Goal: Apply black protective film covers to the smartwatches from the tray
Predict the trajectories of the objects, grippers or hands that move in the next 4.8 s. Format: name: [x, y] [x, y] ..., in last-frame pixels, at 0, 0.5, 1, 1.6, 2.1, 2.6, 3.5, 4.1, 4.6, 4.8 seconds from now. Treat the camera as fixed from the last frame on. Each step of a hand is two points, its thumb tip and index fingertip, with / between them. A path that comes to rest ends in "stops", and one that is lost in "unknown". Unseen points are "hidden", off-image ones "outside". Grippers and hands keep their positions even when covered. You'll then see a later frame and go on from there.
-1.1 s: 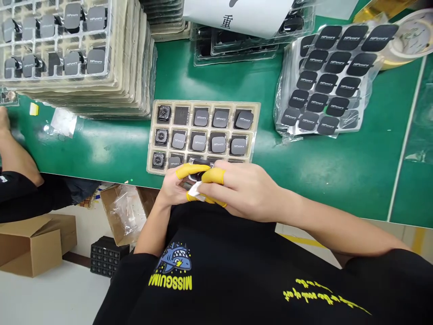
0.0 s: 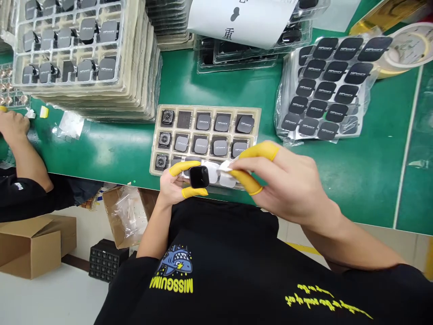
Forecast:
black square smartwatch: [199, 177] [198, 180] [210, 182] [205, 187] [208, 187] [206, 189] [207, 186] [192, 180] [200, 182] [199, 183]
white wiping cloth: [227, 166] [252, 157] [297, 163] stops
clear backing strip with film covers: [219, 176] [221, 176] [234, 178] [221, 168] [222, 170] [223, 175] [218, 173] [208, 169] [221, 189] [220, 192]
black protective film cover: hidden hidden hidden [207, 160] [210, 160] [211, 164] [210, 151] [232, 169] [202, 181] [199, 181]
left hand: [206, 200]/[197, 164] [207, 203]/[197, 167] [215, 207]/[210, 170] [211, 208]/[208, 175] [215, 209]/[211, 172] [211, 213]/[207, 173] [217, 209]/[211, 174] [198, 204]/[193, 167] [202, 204]/[203, 168] [201, 204]/[204, 168]
right hand: [234, 167]/[226, 166] [261, 155]/[261, 155] [282, 155]/[279, 145] [220, 167]/[218, 167] [217, 151]/[213, 154] [226, 168]/[218, 171] [214, 153]/[217, 156] [247, 163]/[246, 168] [199, 174]/[214, 178] [197, 177]/[210, 178]

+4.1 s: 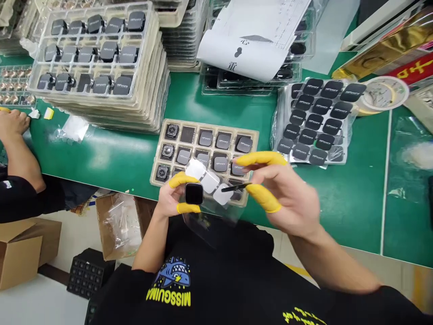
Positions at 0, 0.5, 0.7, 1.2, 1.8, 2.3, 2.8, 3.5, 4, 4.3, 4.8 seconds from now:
black square smartwatch: [194, 194] [205, 195] [205, 196] [207, 198] [207, 197] [206, 197] [205, 195] [204, 176] [192, 135] [191, 135] [188, 134]
clear backing strip with film covers: [210, 184] [222, 205] [221, 208] [220, 210] [221, 210] [220, 209] [222, 208] [182, 178] [160, 195] [156, 200] [153, 209]
black protective film cover: [235, 188] [210, 195] [208, 195] [209, 197] [208, 197] [208, 197] [205, 195] [204, 174] [192, 135] [191, 135] [188, 134]
left hand: [198, 218]/[195, 181] [202, 219]/[205, 182] [202, 219]/[206, 183] [203, 222]/[206, 185] [202, 221]/[206, 185] [202, 222]/[206, 185] [201, 218]/[204, 183] [181, 203]/[178, 182] [148, 203]/[150, 197] [145, 210]/[145, 205] [143, 220]/[147, 216]
right hand: [250, 184]/[249, 188] [204, 190]/[217, 194] [201, 193]/[212, 194] [205, 193]/[213, 195] [204, 192]/[210, 194] [203, 196]/[211, 194] [208, 187]/[210, 185] [192, 178]/[190, 174] [182, 131]/[183, 134] [174, 145]/[176, 141] [159, 210]/[160, 206]

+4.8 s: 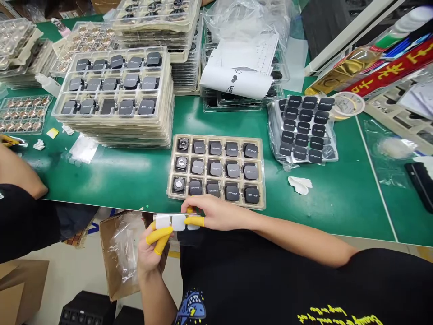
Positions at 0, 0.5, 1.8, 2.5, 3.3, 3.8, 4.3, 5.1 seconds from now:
black square smartwatch: [178, 185] [179, 184] [178, 189] [224, 242] [241, 233] [232, 212] [232, 205] [240, 197]
clear backing strip with film covers: [178, 222] [160, 227] [176, 230] [207, 229] [231, 203] [235, 187] [238, 183] [243, 175]
left hand: [169, 236]/[172, 231] [154, 241]/[159, 238] [172, 247]/[180, 247] [213, 243]/[217, 230] [247, 243]/[237, 217] [243, 224]/[227, 200] [239, 212]/[230, 191] [250, 208]/[241, 185]
right hand: [186, 222]/[185, 218] [179, 188]/[179, 182] [183, 189]/[175, 186] [227, 256]/[218, 238] [242, 229]/[241, 228] [330, 182]/[330, 187] unknown

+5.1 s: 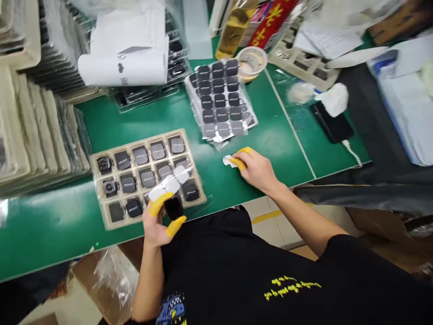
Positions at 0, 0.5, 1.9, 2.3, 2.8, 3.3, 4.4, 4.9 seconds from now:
black square smartwatch: [174, 208] [177, 222] [170, 219] [165, 220] [165, 221] [164, 219] [162, 227] [167, 227]
white wiping cloth: [229, 162] [171, 216] [170, 212] [167, 222] [169, 213] [171, 218] [169, 241] [167, 234]
clear backing strip with film covers: [170, 184] [176, 192] [164, 197] [164, 199] [162, 200] [168, 200] [167, 207] [164, 206]
left hand: [184, 217]/[170, 196] [190, 231]/[175, 205] [181, 231]/[172, 200] [181, 230]/[171, 203] [177, 233]/[168, 205] [176, 233]/[166, 204] [173, 243]/[163, 212] [181, 242]/[171, 210]
right hand: [235, 162]/[229, 161] [176, 215]/[173, 217] [174, 210]/[166, 209] [169, 221]/[169, 222] [170, 216]/[169, 218] [167, 221]/[167, 220] [164, 242]/[165, 240] [166, 237]/[169, 234]

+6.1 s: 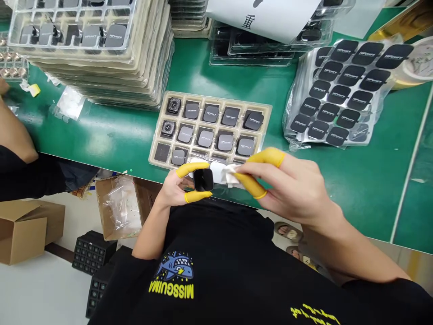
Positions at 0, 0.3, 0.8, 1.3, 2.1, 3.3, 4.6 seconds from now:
white wiping cloth: [231, 174] [203, 192] [207, 192] [217, 183] [237, 181] [212, 194] [232, 164]
clear backing strip with film covers: [218, 172] [208, 163] [216, 165] [218, 171] [219, 173] [218, 167] [219, 174]
right hand: [236, 173]/[233, 171] [212, 185]/[206, 189] [220, 185]/[212, 186] [230, 181]/[222, 179] [243, 178]/[238, 177] [222, 187]/[214, 190] [234, 160]/[231, 158]

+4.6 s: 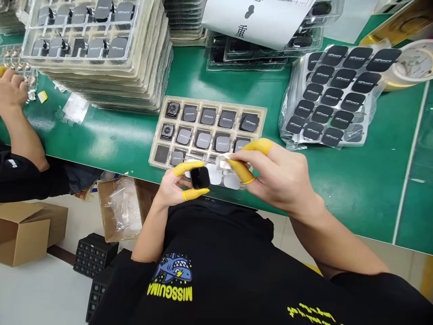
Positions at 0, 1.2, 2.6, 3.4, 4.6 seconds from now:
black square smartwatch: [200, 178] [202, 177] [178, 193] [188, 200] [206, 187]
white wiping cloth: [224, 162] [316, 169] [339, 168] stops
clear backing strip with film covers: [216, 174] [220, 170] [228, 175] [233, 186] [222, 174]
left hand: [210, 197]/[204, 165] [207, 196]/[203, 163] [173, 212]/[187, 184] [197, 218]/[197, 186] [212, 206]/[218, 175]
right hand: [229, 160]/[227, 159] [331, 175]/[330, 170] [254, 201]/[247, 205] [246, 181]/[243, 168] [232, 177]/[241, 152]

